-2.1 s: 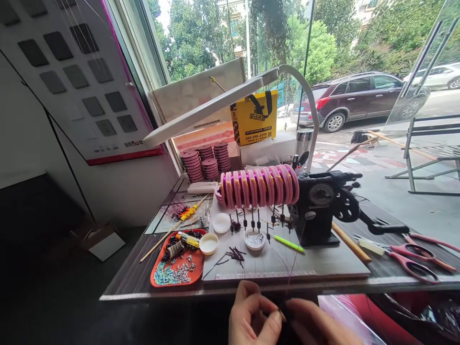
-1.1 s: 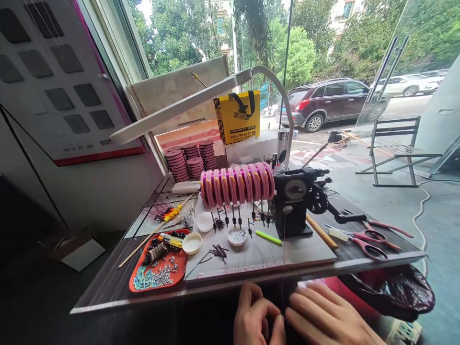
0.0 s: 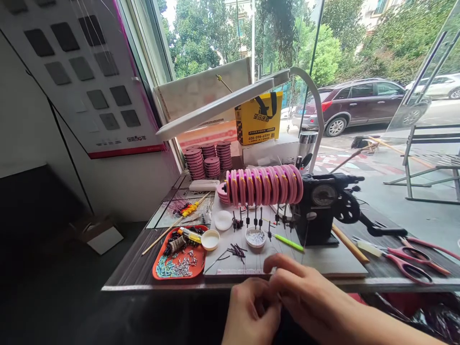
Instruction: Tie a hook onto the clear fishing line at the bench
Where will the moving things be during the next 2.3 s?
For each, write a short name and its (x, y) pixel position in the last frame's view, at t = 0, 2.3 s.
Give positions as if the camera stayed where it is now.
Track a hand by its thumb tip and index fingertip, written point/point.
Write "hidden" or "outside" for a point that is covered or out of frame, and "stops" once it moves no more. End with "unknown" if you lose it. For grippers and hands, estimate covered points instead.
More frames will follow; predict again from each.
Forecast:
thin clear fishing line: (293, 249) (316, 264)
left hand: (278, 303)/(281, 314) (303, 324)/(304, 331)

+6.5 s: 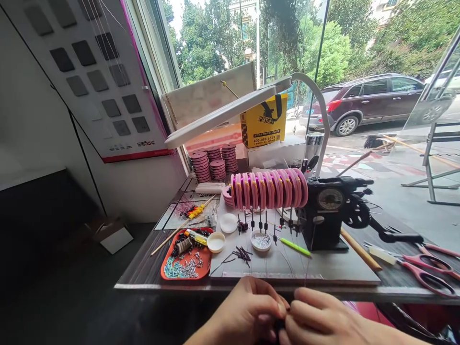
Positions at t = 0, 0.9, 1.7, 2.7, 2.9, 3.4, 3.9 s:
thin clear fishing line: (307, 268) (295, 234) (305, 272) (305, 271) (302, 273) (290, 241) (302, 273)
small dark metal hook: (288, 310) (267, 283) (287, 315) (283, 312) stops
left hand: (282, 316)/(282, 313) (263, 294)/(275, 296) (281, 322)/(281, 319) (275, 315)/(278, 314) (281, 323)/(281, 326) (268, 309)/(279, 322) (276, 318)/(277, 317)
right hand: outside/(285, 344) (256, 270)/(266, 277) outside unknown

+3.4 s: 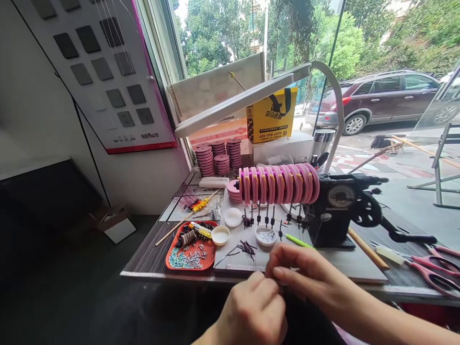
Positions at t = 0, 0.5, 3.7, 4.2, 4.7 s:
thin clear fishing line: (299, 235) (310, 266) hidden (323, 275) (327, 271)
small dark metal hook: (289, 303) (288, 302) hidden (323, 335) hidden
left hand: (274, 299)/(285, 312) (283, 308)/(284, 307) unknown
right hand: (271, 274)/(281, 284) (297, 336)/(280, 331) (347, 311)/(350, 341) (322, 320)/(334, 343) (319, 313)/(321, 332)

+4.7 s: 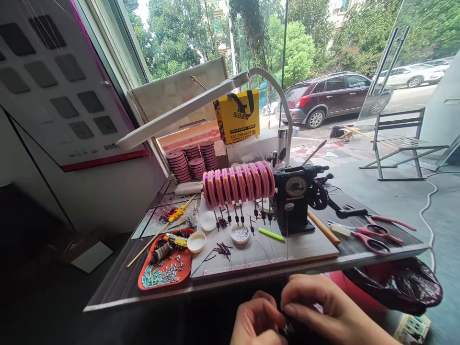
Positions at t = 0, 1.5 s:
right hand: (282, 306)/(285, 323) (300, 273)/(300, 294)

